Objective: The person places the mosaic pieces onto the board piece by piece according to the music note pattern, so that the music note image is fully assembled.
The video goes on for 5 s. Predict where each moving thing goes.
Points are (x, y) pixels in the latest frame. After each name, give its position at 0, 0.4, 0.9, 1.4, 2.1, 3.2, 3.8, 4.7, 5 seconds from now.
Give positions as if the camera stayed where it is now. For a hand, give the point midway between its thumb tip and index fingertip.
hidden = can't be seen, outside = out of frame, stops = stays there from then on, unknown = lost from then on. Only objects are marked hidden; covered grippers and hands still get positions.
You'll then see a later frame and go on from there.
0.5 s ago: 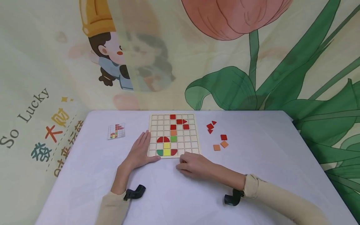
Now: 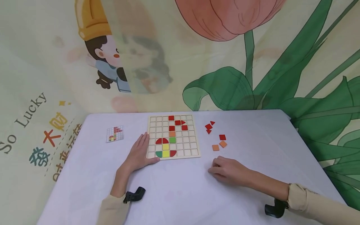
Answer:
red square tile: (222, 137) (222, 137) (222, 137) (222, 135) (199, 125) (178, 127) stops
right hand: (210, 176) (216, 170) (222, 143) (224, 138) (199, 127) (177, 131) (182, 139) (210, 139) (212, 126)

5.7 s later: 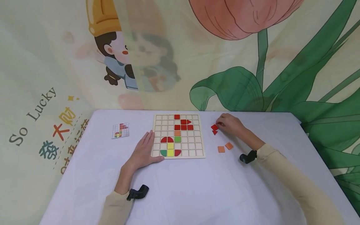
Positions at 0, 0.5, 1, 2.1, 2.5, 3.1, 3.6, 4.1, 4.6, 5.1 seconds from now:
red triangle tile: (218, 124) (191, 118) (183, 117) stops
right hand: (216, 125) (190, 120) (180, 119) (180, 119) (181, 119) (178, 129) (203, 170) (222, 162) (230, 149) (230, 149)

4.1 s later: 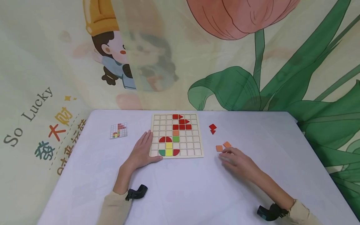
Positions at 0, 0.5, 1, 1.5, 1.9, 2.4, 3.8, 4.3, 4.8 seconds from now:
orange square tile: (227, 145) (226, 145) (226, 144) (219, 144) (186, 146) (176, 145) stops
right hand: (220, 161) (228, 149) (227, 148) (219, 149) (187, 151) (174, 149) (223, 166) (219, 158) (213, 131)

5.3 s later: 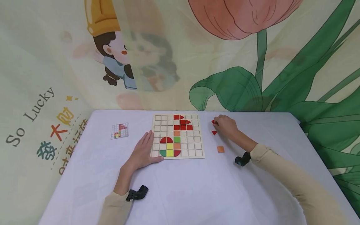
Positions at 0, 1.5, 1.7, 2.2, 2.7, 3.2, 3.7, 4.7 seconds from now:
red square tile: (214, 122) (177, 122) stops
right hand: (214, 125) (174, 124) (175, 124) (174, 124) (176, 126) (190, 129) (221, 155) (221, 154)

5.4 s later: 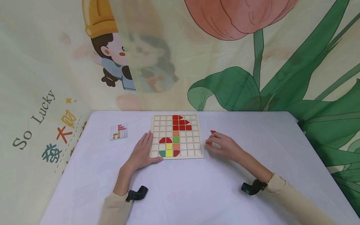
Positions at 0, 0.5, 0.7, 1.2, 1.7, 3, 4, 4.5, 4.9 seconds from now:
orange square tile: (209, 144) (168, 147) (163, 147) stops
red triangle tile: (213, 132) (213, 132) (213, 132) (213, 132) (213, 132) (213, 133) (210, 132) (197, 128) (195, 128)
right hand: (206, 147) (164, 150) (161, 150) (159, 151) (170, 150) (212, 135) (209, 134) (196, 130) (193, 129)

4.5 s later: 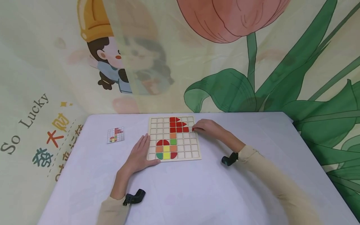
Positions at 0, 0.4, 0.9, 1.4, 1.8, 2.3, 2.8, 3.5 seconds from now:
right hand: (193, 131) (190, 131) (190, 131) (189, 133) (190, 130) (189, 135) stops

